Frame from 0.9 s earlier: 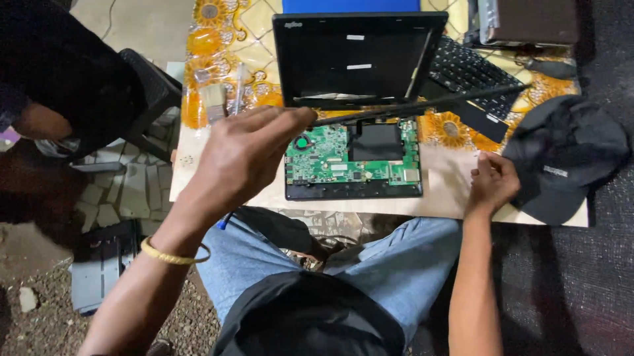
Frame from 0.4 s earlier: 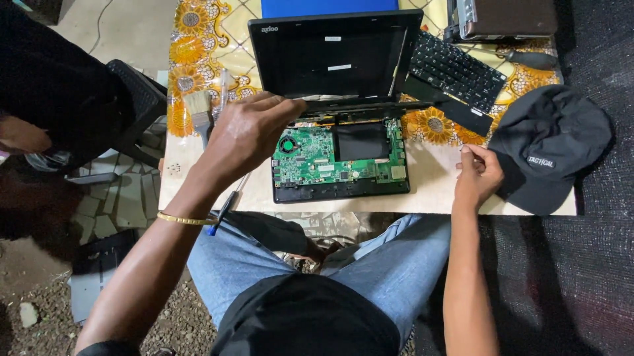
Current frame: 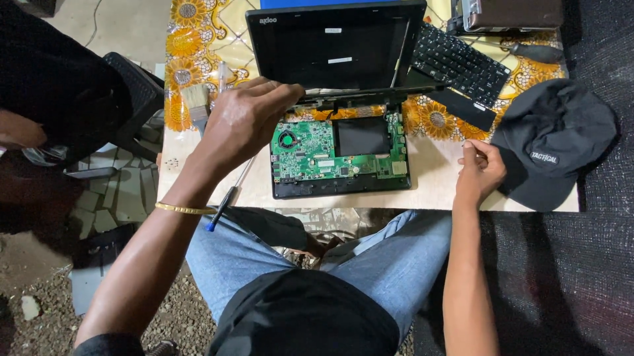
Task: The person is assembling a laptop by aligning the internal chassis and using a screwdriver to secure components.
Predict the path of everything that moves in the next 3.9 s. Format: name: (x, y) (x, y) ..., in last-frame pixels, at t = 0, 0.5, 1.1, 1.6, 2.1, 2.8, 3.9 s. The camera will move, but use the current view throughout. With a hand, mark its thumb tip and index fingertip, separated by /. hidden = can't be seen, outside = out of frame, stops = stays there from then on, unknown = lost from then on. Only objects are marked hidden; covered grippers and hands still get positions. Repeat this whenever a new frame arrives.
black laptop palmrest cover: (352, 96) (349, 94) (348, 107) (345, 143) (336, 150) (335, 153) (333, 153)
left hand: (287, 96)/(304, 100) (289, 97)/(298, 87) (288, 112)/(304, 110) (298, 168)/(312, 162) (298, 185)/(313, 175) (304, 196)/(313, 180) (273, 114)/(264, 85)
right hand: (469, 144)/(474, 140) (468, 144)/(471, 140) (470, 143)/(474, 140) (471, 140)/(475, 138) (471, 140)/(474, 137) (461, 143)/(463, 141) (401, 174)/(414, 156)

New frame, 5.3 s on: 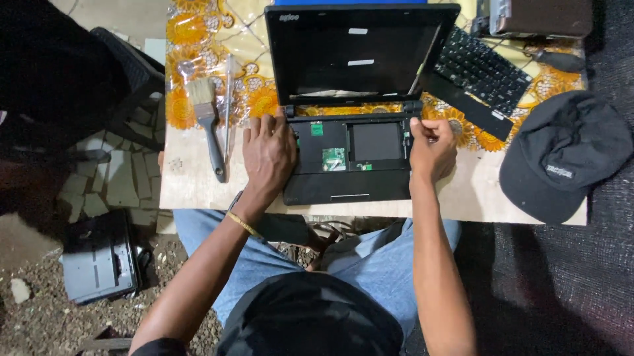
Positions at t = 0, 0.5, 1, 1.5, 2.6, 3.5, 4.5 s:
left hand: (290, 128)/(283, 108) (291, 129)/(283, 108) (290, 126)/(285, 105) (347, 172)/(337, 143) (340, 173)/(332, 139) (329, 37)/outside (340, 203)/(342, 179)
right hand: (414, 121)/(422, 124) (416, 112)/(425, 126) (424, 119)/(425, 125) (422, 117)/(426, 123) (344, 187)/(393, 148) (338, 189)/(396, 148) (363, 174)/(398, 144)

